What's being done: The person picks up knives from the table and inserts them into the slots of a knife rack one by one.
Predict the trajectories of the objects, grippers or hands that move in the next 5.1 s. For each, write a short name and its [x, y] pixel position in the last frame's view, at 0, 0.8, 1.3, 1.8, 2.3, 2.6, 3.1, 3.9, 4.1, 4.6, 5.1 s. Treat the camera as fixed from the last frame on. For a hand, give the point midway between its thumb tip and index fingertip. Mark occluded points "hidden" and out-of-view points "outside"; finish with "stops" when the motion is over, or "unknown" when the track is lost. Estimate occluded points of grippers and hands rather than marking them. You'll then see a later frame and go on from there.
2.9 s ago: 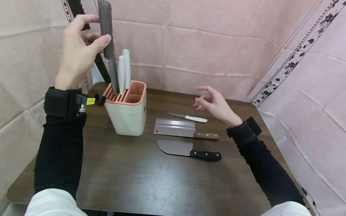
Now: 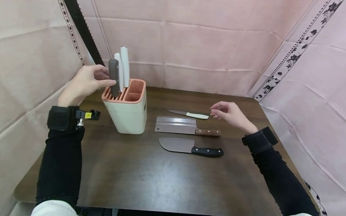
black-handled broad knife: [192, 149] [193, 149] [194, 144] [196, 132] [194, 126] [196, 121] [195, 112] [184, 107] [182, 106] [181, 105] [178, 101]
left hand: [112, 79] [118, 88] [129, 90] [144, 90] [154, 91] [164, 94] [172, 96] [179, 98] [181, 98] [185, 97] [183, 92]
right hand: [211, 111] [215, 153] [217, 144] [218, 124] [205, 107] [203, 99] [201, 87] [190, 79] [189, 78] [187, 77] [186, 81]

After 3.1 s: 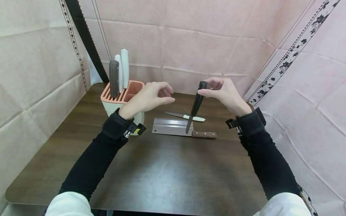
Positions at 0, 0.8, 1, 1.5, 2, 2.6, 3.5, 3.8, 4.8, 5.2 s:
black-handled broad knife: [194, 113] [184, 108] [182, 107] [181, 106] [178, 102] [170, 96] [155, 87] [150, 82] [127, 68] [110, 64]
left hand: [171, 98] [177, 99] [180, 99] [184, 98] [181, 94] [173, 85] [157, 73] [152, 69] [128, 51] [109, 48]
right hand: [199, 89] [189, 82] [188, 81] [186, 80] [185, 84] [188, 94] [190, 95] stops

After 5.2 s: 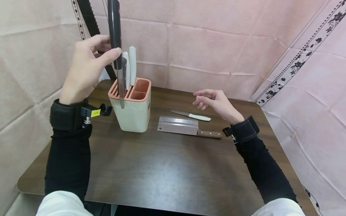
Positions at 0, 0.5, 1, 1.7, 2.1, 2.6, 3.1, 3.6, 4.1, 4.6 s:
black-handled broad knife: [118, 62] [108, 52] [107, 47] [114, 61] [116, 65] [117, 65] [118, 63] [120, 53] stops
left hand: [117, 46] [105, 35] [102, 30] [113, 51] [117, 62] [119, 71] [120, 72] [120, 73] [116, 81] [120, 89]
right hand: [195, 96] [195, 97] [196, 98] [197, 101] [198, 102] [200, 104] [202, 105] [206, 110] [214, 135] [215, 135]

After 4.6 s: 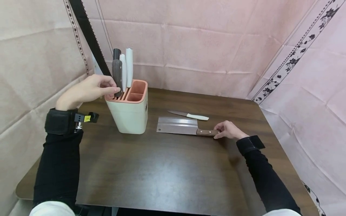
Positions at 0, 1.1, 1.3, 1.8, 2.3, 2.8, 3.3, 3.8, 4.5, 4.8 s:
wood-handled cleaver: [189, 128] [201, 108] [204, 107] [200, 104] [196, 101] [190, 101] [186, 101] [182, 99] [178, 98] [172, 94]
left hand: [116, 91] [127, 96] [132, 96] [148, 95] [157, 96] [165, 98] [176, 99] [186, 90] [182, 88] [176, 79]
right hand: [213, 135] [212, 87] [214, 84] [210, 81] [202, 78] [195, 76] [190, 76] [186, 75] [185, 76] [190, 81]

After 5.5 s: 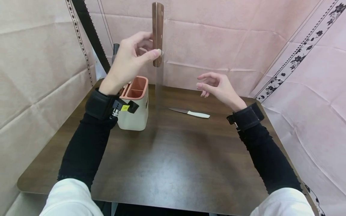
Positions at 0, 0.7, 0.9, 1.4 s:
wood-handled cleaver: [158, 73] [136, 52] [129, 46] [110, 43]
left hand: [157, 44] [128, 13] [122, 10] [100, 2]
right hand: [197, 82] [194, 86] [193, 86] [192, 88]

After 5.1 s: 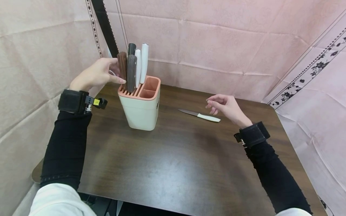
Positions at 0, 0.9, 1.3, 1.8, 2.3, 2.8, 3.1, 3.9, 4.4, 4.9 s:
small pale-handled paring knife: hidden [199, 115] [200, 115] [203, 111] [207, 107] [206, 104] [203, 105] [194, 100] [168, 67] [140, 54]
left hand: [123, 76] [117, 87] [120, 94] [135, 99] [164, 96] [187, 98] [195, 101] [199, 95] [171, 57] [141, 39]
right hand: [207, 102] [211, 117] [211, 122] [217, 113] [217, 97] [216, 92] [212, 92] [205, 87] [205, 93] [204, 93]

